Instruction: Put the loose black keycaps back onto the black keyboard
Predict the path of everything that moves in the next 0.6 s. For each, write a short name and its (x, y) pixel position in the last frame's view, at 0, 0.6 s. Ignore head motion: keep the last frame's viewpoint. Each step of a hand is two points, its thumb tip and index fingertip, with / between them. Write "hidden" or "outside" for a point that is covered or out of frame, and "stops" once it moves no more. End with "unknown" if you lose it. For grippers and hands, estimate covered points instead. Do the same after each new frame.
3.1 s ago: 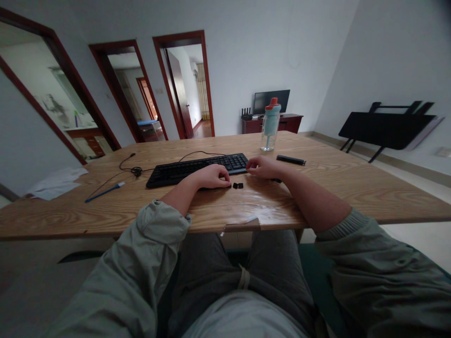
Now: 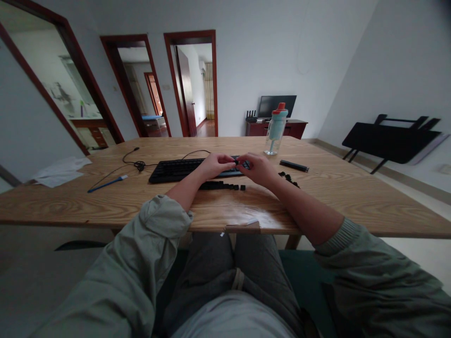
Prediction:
black keycap: (236, 163) (207, 150)
left hand: (238, 167)/(236, 165) (208, 152)/(209, 150)
right hand: (238, 167)/(236, 163) (251, 159)/(249, 155)

